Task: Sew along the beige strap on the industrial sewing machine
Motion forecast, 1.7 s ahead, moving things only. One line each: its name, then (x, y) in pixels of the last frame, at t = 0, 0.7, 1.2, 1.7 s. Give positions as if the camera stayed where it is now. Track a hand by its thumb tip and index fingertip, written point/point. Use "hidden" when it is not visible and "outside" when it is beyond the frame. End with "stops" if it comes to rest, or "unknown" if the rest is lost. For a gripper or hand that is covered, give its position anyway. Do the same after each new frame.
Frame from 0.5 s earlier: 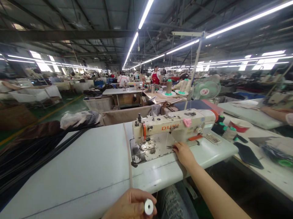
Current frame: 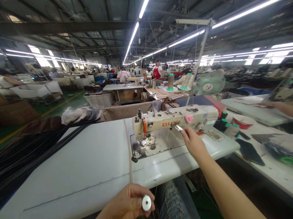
round metal bobbin: (146, 203) (154, 207) (154, 205) (139, 159)
small metal thread snips: (179, 128) (175, 117) (174, 116) (154, 162)
left hand: (144, 202)/(152, 197) (150, 205)/(158, 201) (152, 203)/(159, 200) (138, 160)/(141, 159)
right hand: (181, 131)/(181, 133) (176, 117)/(180, 120) (177, 116)/(180, 119) (156, 162)/(161, 169)

